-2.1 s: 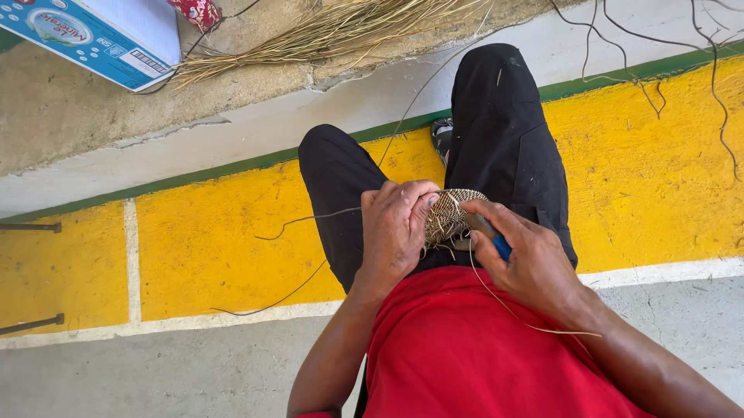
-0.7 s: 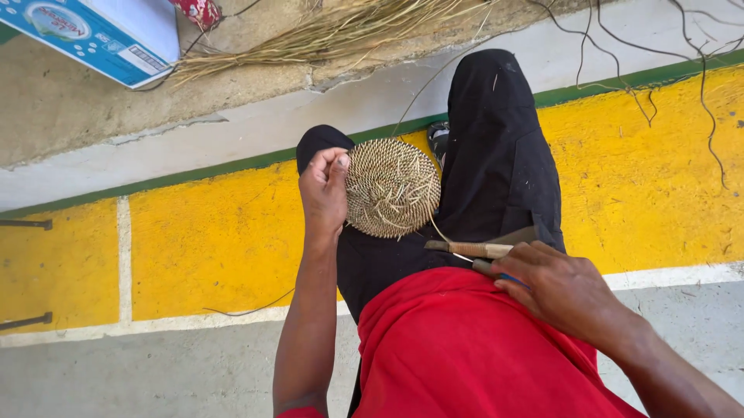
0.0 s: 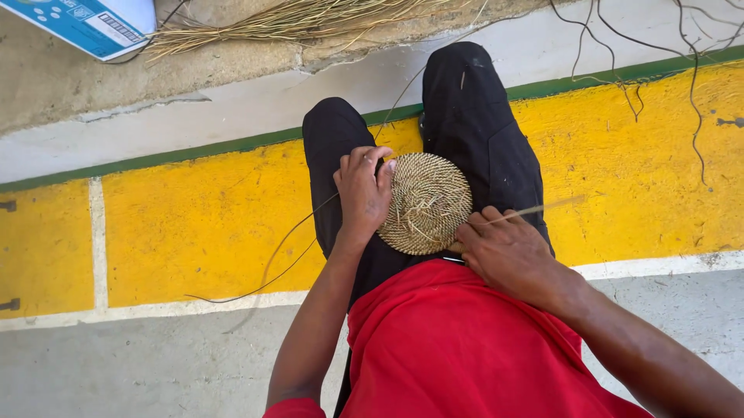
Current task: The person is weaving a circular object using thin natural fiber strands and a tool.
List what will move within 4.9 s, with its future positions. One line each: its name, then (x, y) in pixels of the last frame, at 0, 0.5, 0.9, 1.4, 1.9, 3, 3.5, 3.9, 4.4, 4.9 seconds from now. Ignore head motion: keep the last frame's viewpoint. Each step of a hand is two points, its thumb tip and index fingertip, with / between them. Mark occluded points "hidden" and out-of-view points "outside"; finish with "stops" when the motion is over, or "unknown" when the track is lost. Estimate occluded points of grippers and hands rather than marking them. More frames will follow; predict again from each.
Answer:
round woven fiber disc: (422, 203) (413, 207) (422, 208) (427, 214) (425, 215) stops
wooden-handled knife: (492, 237) (509, 237) (523, 207) (503, 218) (496, 220) (539, 256) (546, 248) (495, 227) (505, 218) (476, 212)
thin pale fiber strand: (523, 211) (504, 203) (458, 119) (447, 123) (461, 138) (486, 239) (411, 287) (418, 305) (414, 312) (472, 217)
left hand: (390, 163)/(389, 154) (454, 209)/(456, 193) (457, 207)/(460, 197) (460, 211)/(461, 203) (469, 221)/(476, 217) (360, 152)/(347, 140) (457, 200)/(470, 207) (473, 219)/(480, 242) (475, 228)/(482, 253) (471, 223)/(464, 212)
right hand: (464, 255)/(461, 238) (527, 249)/(520, 228) (511, 223)/(519, 202) (492, 229)/(497, 216) (489, 231)/(493, 220) (502, 255)/(508, 263) (558, 184)/(522, 213) (504, 224)/(493, 203) (519, 212)/(515, 194) (493, 209)/(487, 191)

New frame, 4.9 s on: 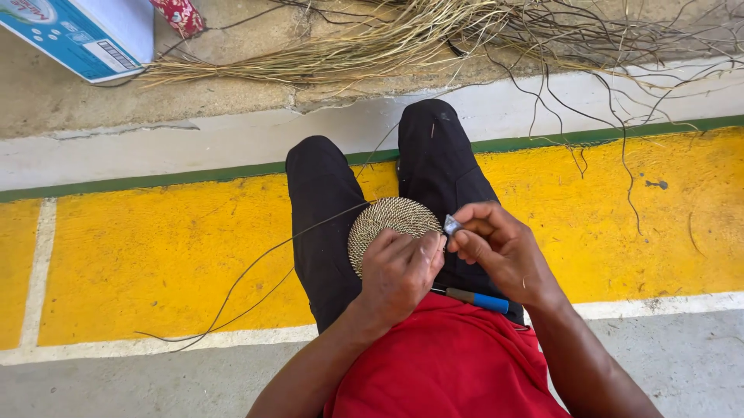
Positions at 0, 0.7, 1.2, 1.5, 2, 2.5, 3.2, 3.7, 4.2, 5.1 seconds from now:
round woven fiber disc: (395, 242) (395, 242) (395, 242) (395, 242) (395, 242) (395, 250) (414, 244) (417, 245) (417, 249) (423, 259)
wooden-handled knife: (455, 228) (460, 234) (444, 250) (501, 218) (433, 281) (459, 275) stops
thin pale fiber strand: (444, 240) (442, 228) (393, 223) (365, 219) (321, 214) (528, 165) (557, 261) (542, 244) (524, 263) (462, 337)
left hand: (443, 246)/(438, 235) (432, 242)/(427, 229) (436, 255)/(434, 258) (400, 251)/(406, 254) (407, 251)/(419, 243) (365, 207)/(365, 209) (406, 217)/(408, 211) (407, 220)/(411, 214) (407, 220)/(411, 216) (408, 251)/(408, 244)
right hand: (461, 235)/(456, 220) (471, 242)/(457, 226) (451, 252)/(446, 247) (504, 222)/(501, 217) (439, 254)/(439, 277) (493, 231)/(492, 220) (437, 233)/(441, 228) (430, 236)/(433, 228) (427, 238)/(433, 229) (419, 244)/(412, 249)

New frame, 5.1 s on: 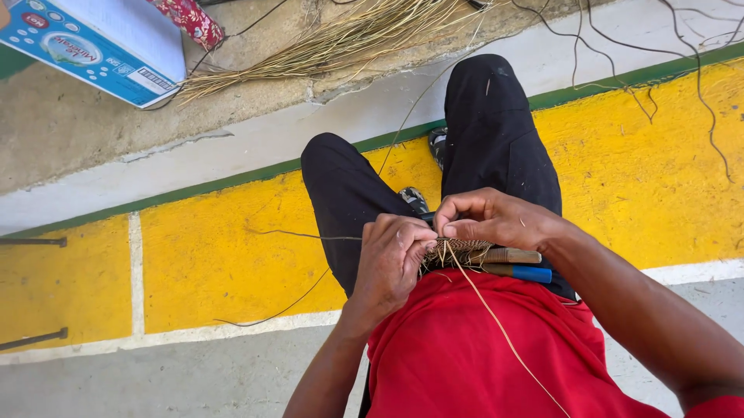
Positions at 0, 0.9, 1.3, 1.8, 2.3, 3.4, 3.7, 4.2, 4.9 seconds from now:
thin pale fiber strand: (500, 325) (459, 185) (455, 167) (454, 164) (465, 191) (473, 234) (469, 244) (456, 223) (459, 194)
left hand: (432, 242)/(432, 235) (436, 236)/(447, 218) (434, 236)/(445, 218) (448, 234)/(446, 220) (445, 233)/(442, 208) (422, 242)/(445, 214) (440, 242)/(445, 224) (439, 226)/(439, 219) (438, 227)/(438, 216)
right hand: (446, 233)/(442, 238) (475, 85)/(469, 90) (471, 62)/(466, 66) (488, 225)/(485, 211) (451, 233)/(453, 226) (465, 224)/(459, 213) (448, 230)/(439, 229) (450, 200)/(439, 196) (467, 161)/(465, 158)

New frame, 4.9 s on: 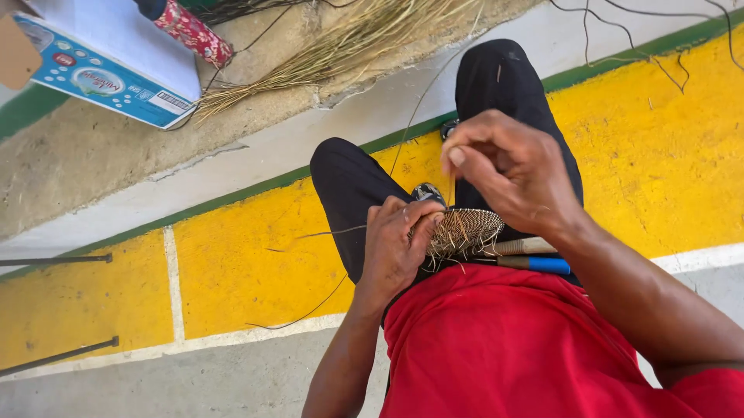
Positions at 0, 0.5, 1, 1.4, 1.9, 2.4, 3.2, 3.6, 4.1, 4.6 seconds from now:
round woven fiber disc: (460, 231) (449, 234) (449, 234) (444, 237) (444, 239) (455, 237) (457, 238) (452, 229) (451, 231) (444, 234)
thin pale fiber strand: (451, 186) (454, 211) (464, 196) (463, 202) (466, 206) (458, 236) (438, 195) (432, 191) (431, 175) (449, 210)
left hand: (440, 219)/(440, 208) (431, 216)/(442, 200) (428, 220)/(441, 201) (426, 221)/(437, 201) (427, 220)/(439, 204) (431, 227)/(447, 213) (434, 232)/(448, 221) (424, 218)/(443, 206) (424, 218)/(439, 207) (420, 221)/(436, 200)
right hand: (456, 151)/(453, 148) (469, 230)/(466, 215) (464, 228)/(464, 218) (453, 225)/(453, 215) (451, 225)/(452, 214) (453, 210)/(446, 203) (438, 176)/(436, 176) (429, 179)/(445, 184) (421, 129)/(436, 138) (461, 238)/(458, 224)

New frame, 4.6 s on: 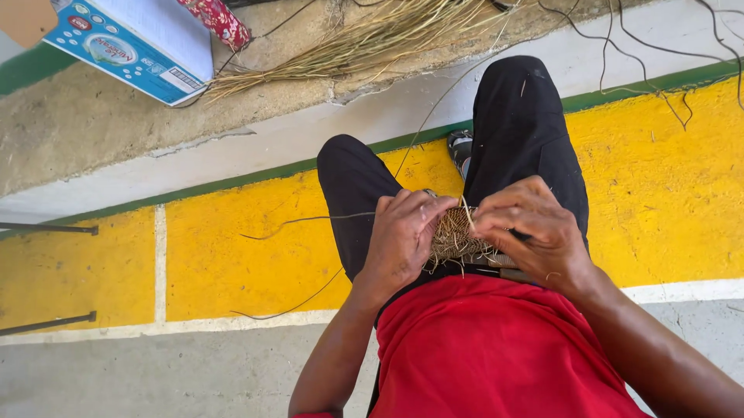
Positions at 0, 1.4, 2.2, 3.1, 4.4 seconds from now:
round woven fiber disc: (459, 235) (460, 247) (469, 247) (469, 228) (456, 239)
thin pale fiber strand: (467, 211) (468, 228) (459, 224) hidden (463, 212)
left hand: (436, 220)/(455, 200) (441, 233)/(445, 215) (451, 238)/(452, 229) (441, 212)/(444, 204) (440, 219)/(449, 200)
right hand: (476, 241)/(475, 226) (473, 233)/(468, 220) (463, 175)/(460, 175) (452, 141)/(451, 145) (458, 224)/(463, 213)

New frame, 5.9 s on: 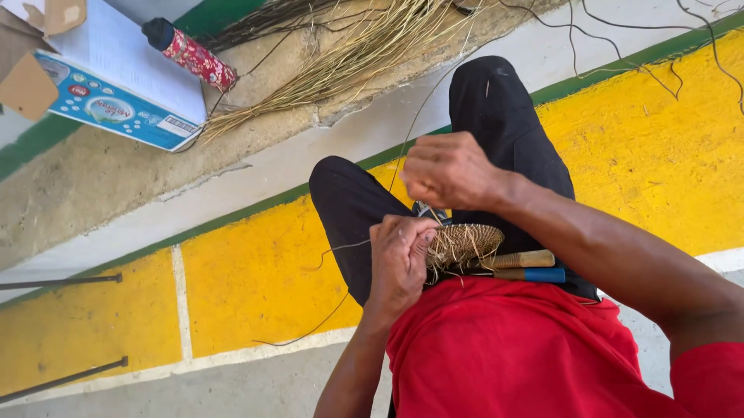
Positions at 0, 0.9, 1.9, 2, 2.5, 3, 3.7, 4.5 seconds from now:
round woven fiber disc: (460, 243) (443, 243) (446, 247) (447, 250) (433, 263) (448, 263) (445, 243) (445, 240)
thin pale fiber strand: (435, 214) (449, 211) (457, 223) (454, 239) (473, 284) (456, 268) (441, 220) (446, 216)
left hand: (432, 227)/(435, 222) (423, 227)/(429, 210) (429, 240)/(435, 213) (432, 251)/(431, 223) (442, 297)/(404, 307) (417, 262)/(419, 256) (427, 229)/(427, 218) (427, 223)/(436, 211)
right hand: (407, 168)/(426, 174) (452, 235)/(453, 222) (454, 242)/(456, 232) (455, 255)/(453, 237) (466, 278)/(470, 267) (453, 260)/(444, 253) (443, 207)/(432, 203) (470, 224)/(462, 219)

